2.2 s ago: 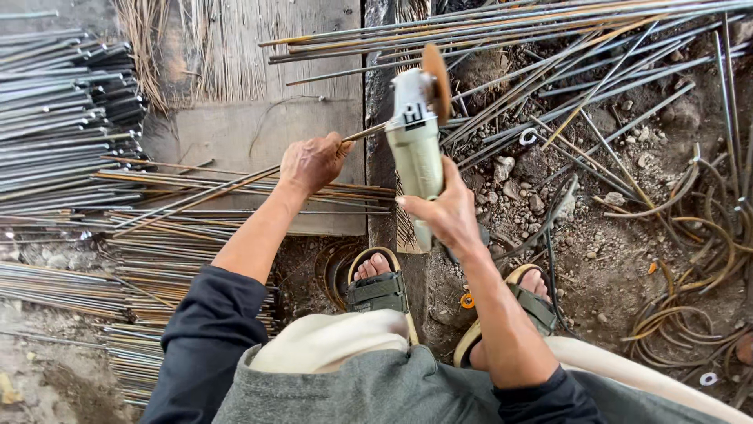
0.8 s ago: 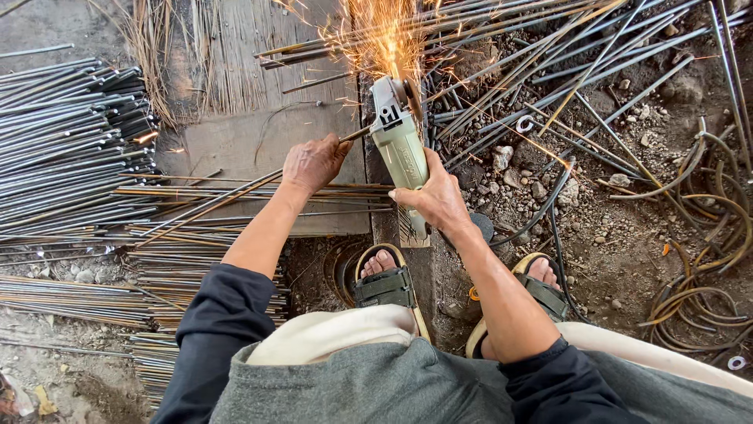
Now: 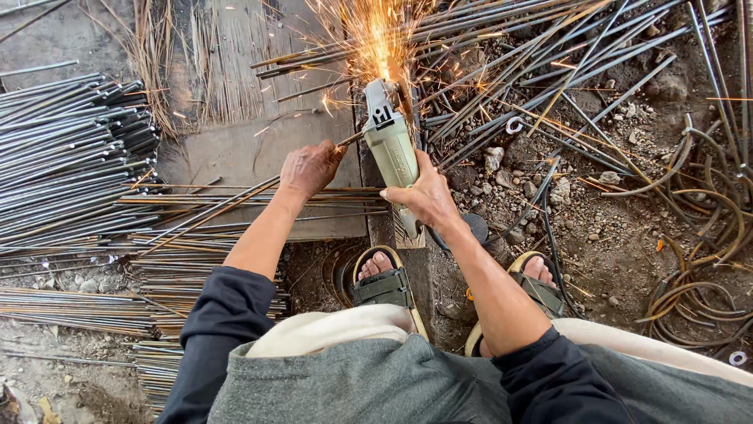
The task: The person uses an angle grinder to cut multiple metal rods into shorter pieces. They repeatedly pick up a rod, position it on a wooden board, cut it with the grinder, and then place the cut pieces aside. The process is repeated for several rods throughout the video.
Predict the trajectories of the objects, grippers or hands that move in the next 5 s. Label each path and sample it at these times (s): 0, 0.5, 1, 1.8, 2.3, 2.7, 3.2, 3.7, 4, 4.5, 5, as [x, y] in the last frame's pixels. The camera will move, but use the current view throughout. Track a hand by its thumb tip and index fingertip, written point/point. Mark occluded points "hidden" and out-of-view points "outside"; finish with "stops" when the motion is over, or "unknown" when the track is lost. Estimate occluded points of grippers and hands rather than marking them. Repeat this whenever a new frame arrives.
pale green angle grinder: [391, 146] [392, 145] [394, 151] [479, 120] [485, 114] [565, 77] [660, 78] [511, 84] [554, 111] [657, 149] [621, 122]
pair of thin steel rods: [288, 174] [293, 175] [281, 184] [263, 212] [263, 208] hidden hidden hidden hidden hidden hidden
pair of thin steel rods: hidden hidden hidden hidden hidden [342, 108] [411, 82] [256, 188] [337, 163] [365, 93] [464, 58]
left hand: [343, 149]/[325, 158] [345, 151]/[327, 161] [342, 152]/[326, 162] [322, 212]/[311, 213] [320, 203]/[309, 196] [390, 97]/[387, 104] [426, 87]/[425, 95] [269, 181]/[274, 181] [356, 158]/[362, 172] [369, 88]/[390, 82] [493, 47]/[501, 37]
right hand: [386, 194]/[411, 149] [384, 195]/[410, 151] [387, 203]/[413, 162] [443, 167]/[475, 129] [456, 161]/[485, 129] [512, 139]/[547, 101] [592, 152]/[626, 104] [481, 152]/[503, 83] [522, 182]/[545, 84] [650, 188]/[644, 94] [583, 188]/[594, 82]

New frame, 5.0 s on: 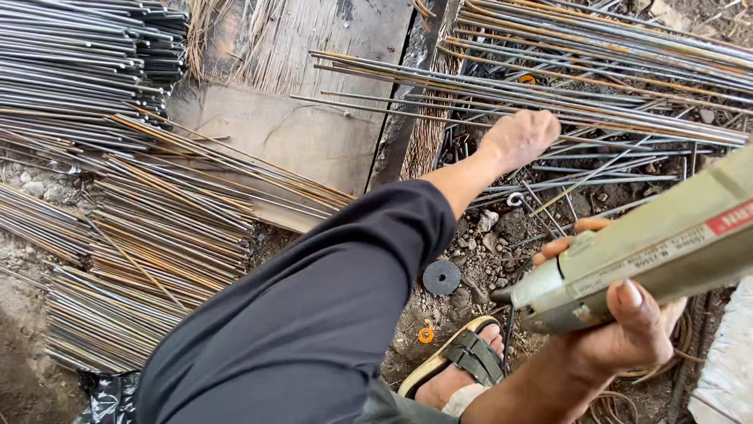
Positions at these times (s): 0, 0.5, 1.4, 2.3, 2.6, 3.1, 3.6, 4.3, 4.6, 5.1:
pale green angle grinder: [665, 247] [688, 272] [677, 239] [728, 224] [659, 198] [449, 179] [419, 184] [417, 190] stops
pair of thin steel rods: [506, 127] [533, 139] [554, 129] [487, 142] [336, 152] [317, 162] stops
left hand: [534, 130]/[543, 124] [567, 136]/[563, 128] [592, 136]/[578, 127] [498, 145]/[490, 144] [354, 150]/[352, 154] [347, 159]/[356, 156] [348, 162]/[354, 158] [375, 167]/[355, 163] stops
right hand: [621, 289]/[645, 205] [677, 291]/[659, 244] [642, 262]/[673, 216] [665, 261]/[665, 224] [606, 242]/[624, 202] [414, 223]/[454, 193] [394, 228]/[434, 200] [392, 229]/[431, 202] [392, 235]/[427, 208] [394, 236]/[429, 210]

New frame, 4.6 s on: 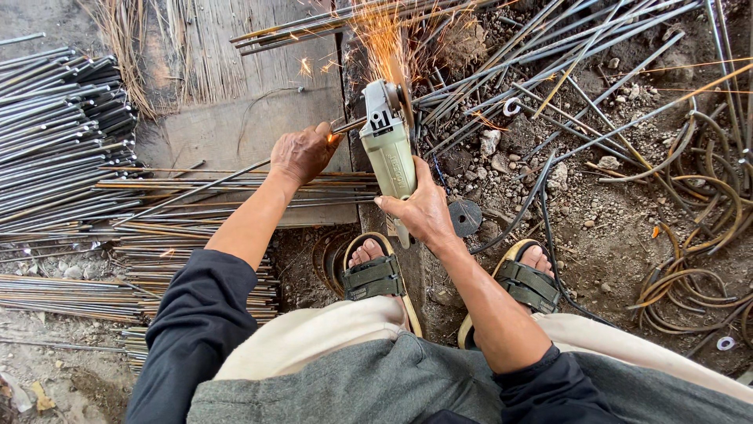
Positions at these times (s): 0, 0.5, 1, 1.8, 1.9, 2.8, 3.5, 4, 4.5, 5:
pale green angle grinder: [387, 148] [388, 148] [390, 150] [388, 144] [389, 144] [400, 145] [481, 114] [465, 106] [452, 105] [463, 104]
pair of thin steel rods: [278, 158] [278, 157] [277, 158] [275, 160] [275, 161] [275, 154] [255, 190] hidden hidden hidden
bundle of cut rusty rods: [235, 186] [235, 186] [235, 186] [235, 186] [235, 186] [235, 186] [214, 193] [224, 188] [190, 149] [186, 152]
left hand: [339, 138]/[322, 140] [338, 135]/[322, 139] [340, 135]/[322, 140] [340, 136]/[323, 142] [341, 136]/[323, 142] [326, 139]/[308, 146] [321, 193]/[301, 186] [308, 191]/[303, 178] [280, 126]/[279, 111] [260, 152]/[262, 111]
right hand: [377, 200]/[406, 157] [379, 200]/[408, 159] [379, 201]/[408, 160] [377, 195]/[407, 154] [377, 195]/[406, 154] [388, 203]/[417, 159] [446, 155]/[478, 125] [432, 156]/[463, 128] [423, 165]/[452, 125] [429, 159]/[458, 128]

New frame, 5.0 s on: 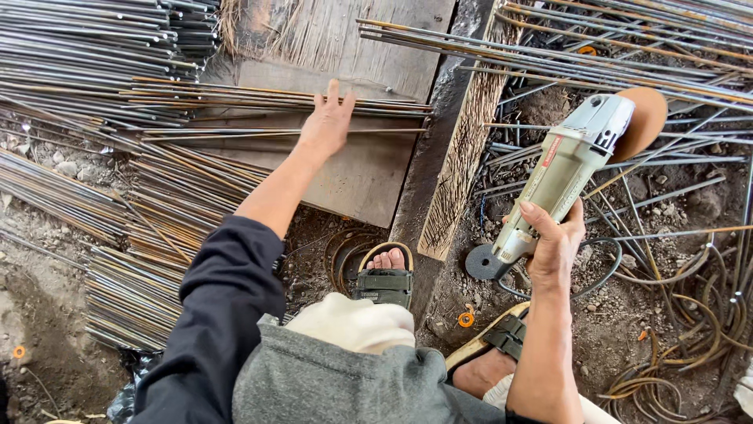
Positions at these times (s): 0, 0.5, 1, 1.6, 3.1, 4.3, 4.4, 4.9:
pale green angle grinder: [569, 167] [635, 172] [719, 185] [737, 192] [652, 173] [475, 155] [465, 155] [462, 156]
long thin steel rod: hidden hidden [506, 127] [335, 95] [522, 110] [365, 118] stops
left hand: [330, 130]/[348, 96] [338, 128]/[344, 122] [526, 129]/[527, 142] [361, 103]/[357, 99] [551, 108]/[578, 100] [380, 123]/[396, 117] stops
right hand: [523, 201]/[548, 184] [577, 204]/[611, 189] [643, 236]/[681, 193] [656, 243]/[693, 192] [605, 213]/[630, 178] [446, 197]/[486, 171] [438, 197]/[477, 171] [435, 196]/[471, 169]

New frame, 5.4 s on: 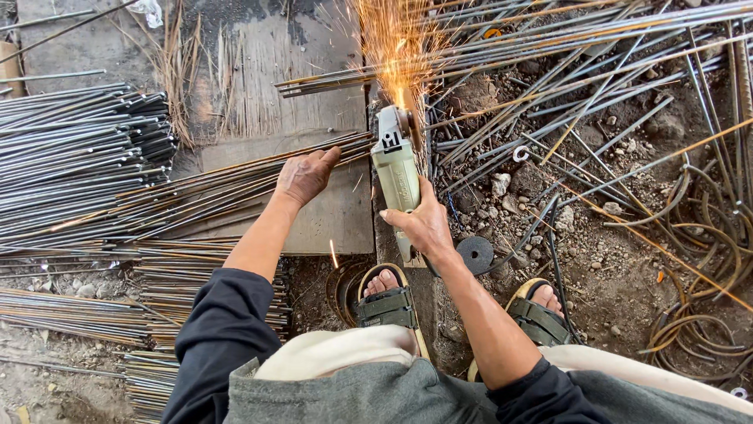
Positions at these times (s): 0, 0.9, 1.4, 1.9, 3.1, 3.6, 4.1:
pale green angle grinder: [397, 171] [398, 172] [399, 169] [399, 169] [396, 167] [438, 152] [495, 126]
long thin steel rod: [306, 168] [307, 167] [305, 170] [305, 169] [308, 176] [289, 180] [252, 189]
left hand: [326, 161]/[337, 156] [328, 161]/[335, 157] [330, 163]/[332, 161] [329, 162]/[334, 161] [337, 168]/[338, 163] [326, 172]/[319, 161] [273, 183]/[275, 183]
right hand: [382, 213]/[416, 176] [384, 215]/[416, 178] [382, 211]/[415, 174] [383, 212]/[417, 174] [380, 211]/[414, 174] [412, 204]/[445, 164] [456, 179]/[491, 144]

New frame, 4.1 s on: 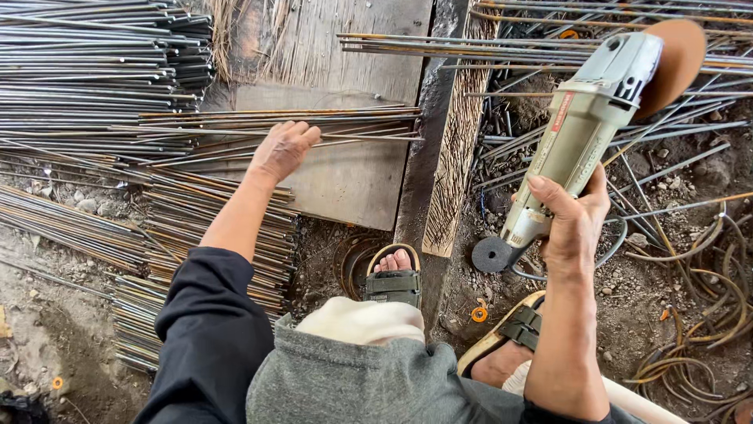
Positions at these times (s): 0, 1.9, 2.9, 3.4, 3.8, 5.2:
pale green angle grinder: [579, 132] outside [632, 167] [625, 179] [630, 182] [644, 142]
long thin steel rod: hidden [453, 73] [448, 116] [449, 113] [449, 112] [347, 135]
left hand: [310, 140]/[312, 141] [480, 80]/[477, 88] [461, 116]/[485, 101] [466, 111]/[485, 92] [431, 102]/[472, 90] [367, 138]/[372, 133]
right hand: [523, 177]/[564, 150] [739, 205]/outside [612, 206]/[650, 142] [615, 198]/[646, 137] [620, 202]/[655, 144] [585, 197]/[606, 160]

